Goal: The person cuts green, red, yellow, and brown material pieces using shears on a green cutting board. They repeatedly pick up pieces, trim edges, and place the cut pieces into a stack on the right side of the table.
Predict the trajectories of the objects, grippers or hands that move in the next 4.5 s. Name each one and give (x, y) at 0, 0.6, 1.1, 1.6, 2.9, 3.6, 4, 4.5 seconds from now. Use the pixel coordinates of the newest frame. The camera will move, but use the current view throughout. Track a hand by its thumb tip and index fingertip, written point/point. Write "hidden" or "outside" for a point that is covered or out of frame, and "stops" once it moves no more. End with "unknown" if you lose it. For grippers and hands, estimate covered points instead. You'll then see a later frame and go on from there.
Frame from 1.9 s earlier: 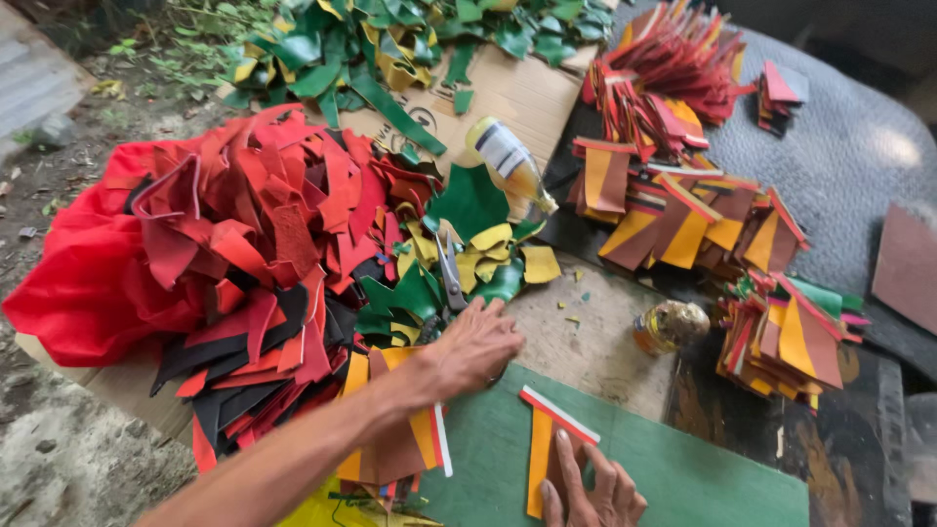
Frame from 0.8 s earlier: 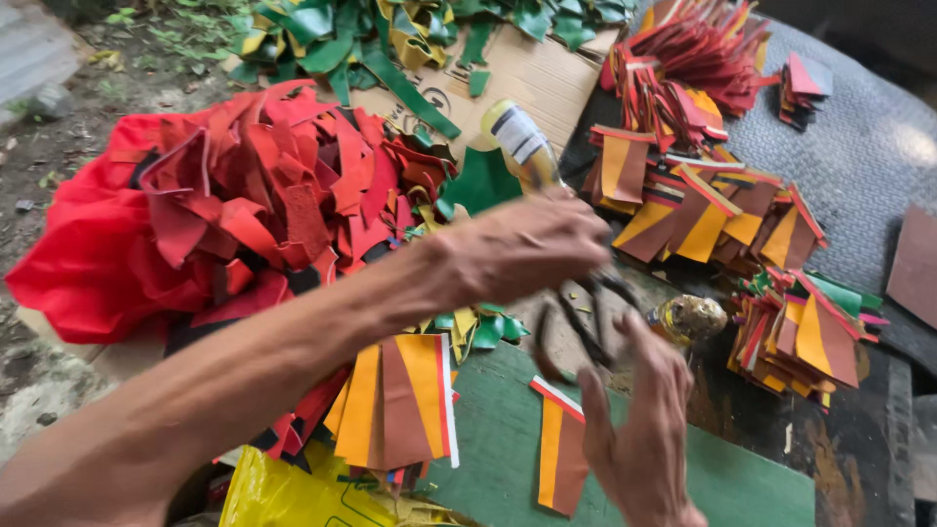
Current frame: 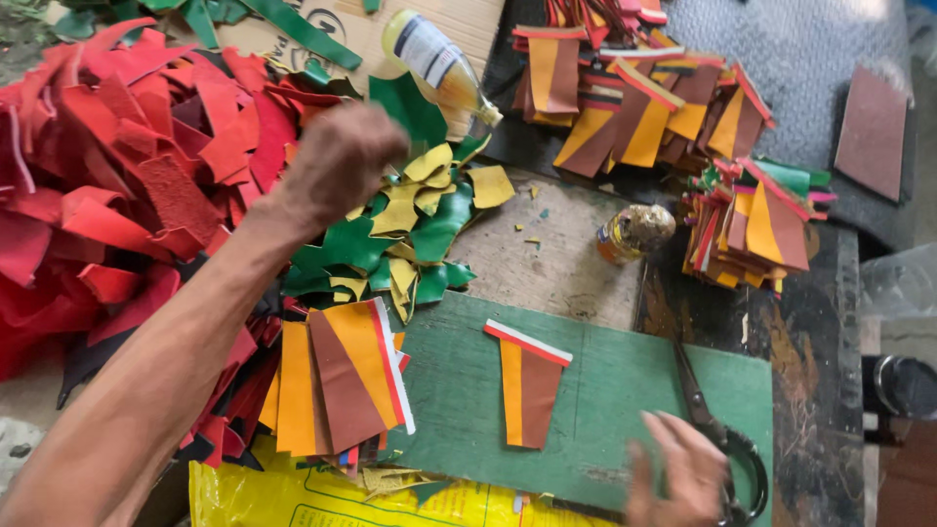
left hand: (387, 153)/(394, 158) (552, 311)/(568, 311) (556, 314)/(571, 313) (554, 315)/(571, 315) (503, 423)/(516, 407) (483, 428)/(479, 382) (481, 432)/(482, 394) (473, 424)/(477, 392)
right hand: (635, 446)/(649, 418) (528, 396)/(541, 347) (528, 394)/(539, 345) (529, 391)/(539, 343) (535, 392)/(546, 344) (578, 386)/(593, 339) (594, 367)/(597, 339) (575, 390)/(591, 336)

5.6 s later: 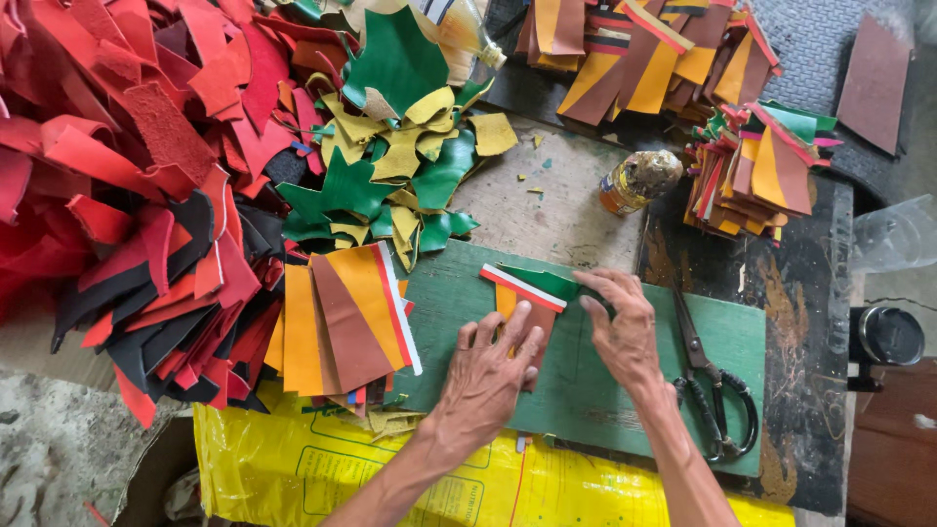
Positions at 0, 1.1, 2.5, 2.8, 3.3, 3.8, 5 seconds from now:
left hand: (531, 367)/(540, 327) (547, 353)/(550, 305) (548, 355)/(549, 298) (548, 354)/(549, 301) (546, 353)/(548, 297) (548, 364)/(552, 309) (549, 361)/(551, 310)
right hand: (586, 300)/(581, 271) (574, 294)/(564, 271) (592, 284)/(560, 274) (591, 282)/(560, 276) (581, 288)/(558, 273) (571, 293)/(566, 276) (571, 287)/(575, 262)

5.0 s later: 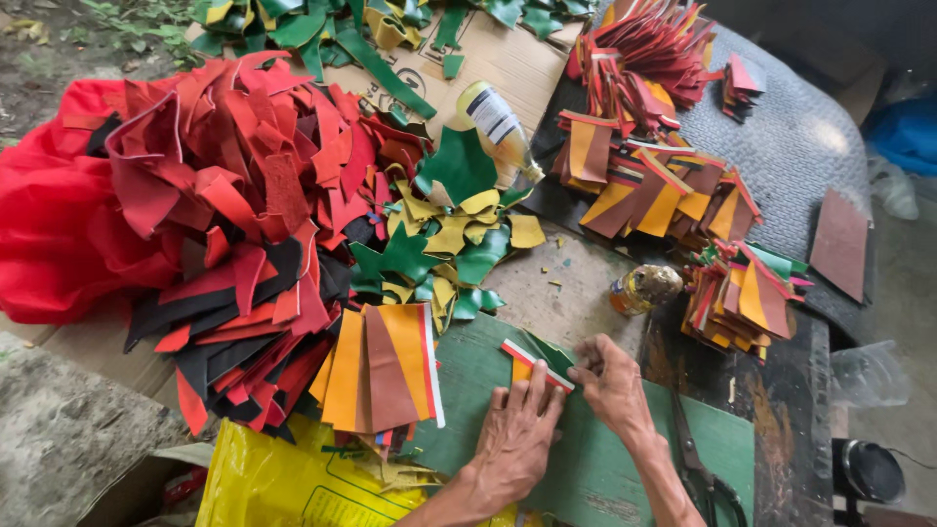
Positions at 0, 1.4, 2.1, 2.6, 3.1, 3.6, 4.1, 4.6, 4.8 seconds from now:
large black-handled shears: (691, 461) (645, 515) (589, 505) stops
small tapered green leather piece: (552, 353) (584, 384) (608, 398) (604, 400) (607, 406) stops
left hand: (553, 430)/(558, 381) (575, 406)/(580, 374) (599, 421)/(604, 386) (596, 420)/(603, 385) (598, 423)/(605, 389) stops
right hand: (574, 369)/(578, 348) outside outside/(565, 522) outside/(567, 505) outside/(570, 521) outside/(573, 516) outside/(577, 519) outside outside

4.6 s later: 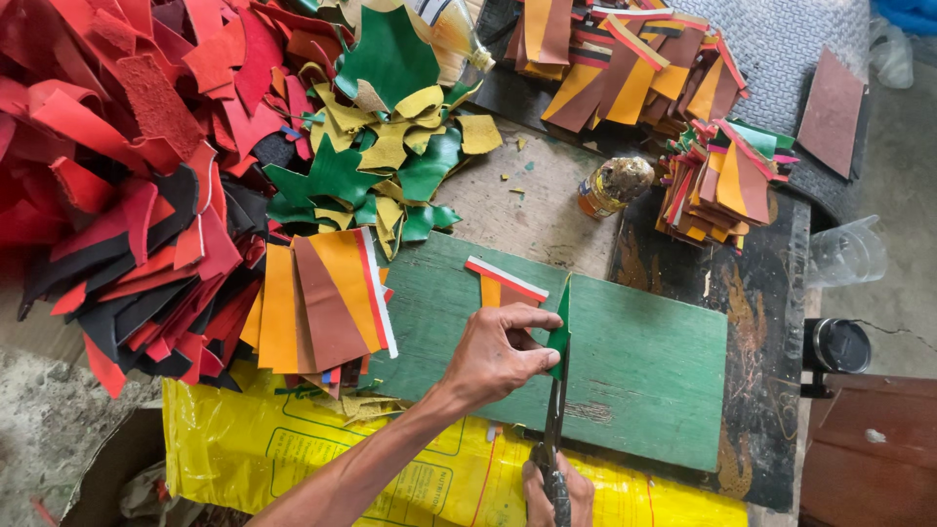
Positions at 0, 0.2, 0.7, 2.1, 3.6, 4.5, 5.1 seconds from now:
large black-handled shears: (552, 432) (552, 433) (556, 425) (557, 429) (553, 437) (571, 432) (556, 437)
small tapered green leather piece: (559, 337) (557, 338) (560, 349) (559, 356) (555, 392) stops
right hand: (534, 467)/(536, 462) (533, 467)/(534, 459) (528, 453)/(530, 441) (538, 461)/(535, 457) (537, 469)/(532, 450) (537, 461)/(537, 470) (530, 466)/(527, 458)

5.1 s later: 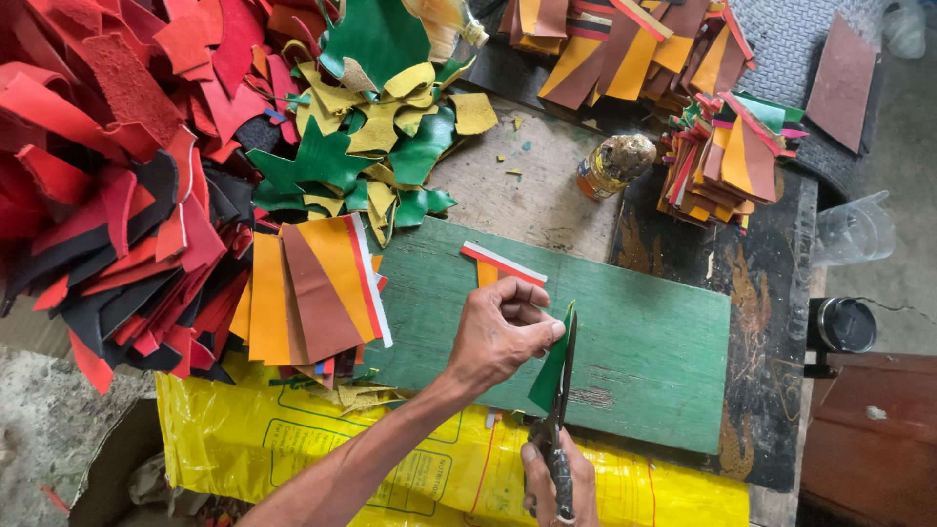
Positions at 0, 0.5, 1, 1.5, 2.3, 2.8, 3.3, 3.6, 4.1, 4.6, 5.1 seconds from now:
large black-handled shears: (556, 416) (565, 416) (638, 352) (631, 349) stops
small tapered green leather piece: (550, 370) (555, 368) (507, 217) (516, 243) (513, 246) (513, 251) stops
left hand: (559, 328)/(547, 304) (559, 312)/(549, 291) (482, 212)/(486, 212) (480, 238)/(490, 233) (472, 235)/(481, 232) (478, 238)/(494, 247) (469, 226)/(478, 232) (450, 235)/(462, 239) (447, 247)/(451, 244) (457, 307)/(474, 280) (466, 334)/(494, 283)
right hand: (530, 445)/(527, 437) (546, 427)/(548, 429) (627, 398)/(653, 368) (495, 328)/(513, 280) (493, 323)/(510, 276) (495, 322)/(509, 274) (496, 316)/(505, 257) (493, 309)/(501, 251) (493, 307)/(500, 250) (493, 306)/(499, 250) (522, 287)/(507, 260)

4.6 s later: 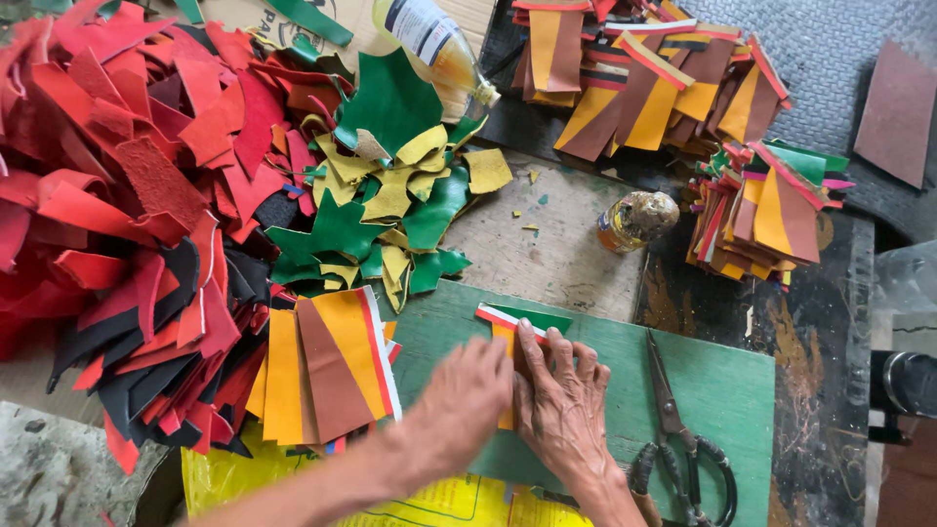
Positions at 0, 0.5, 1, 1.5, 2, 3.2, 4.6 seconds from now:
left hand: (483, 386)/(500, 356) (494, 405)/(522, 353) (486, 401)/(523, 354) (498, 410)/(525, 372) (506, 407)/(544, 355) (468, 473)/(493, 427) (502, 435)/(519, 400)
right hand: (521, 381)/(527, 325) (552, 359)/(536, 332) (552, 360)/(538, 334) (559, 360)/(550, 320) (582, 322)/(568, 295) (624, 286)/(593, 256) (553, 350)/(546, 330)

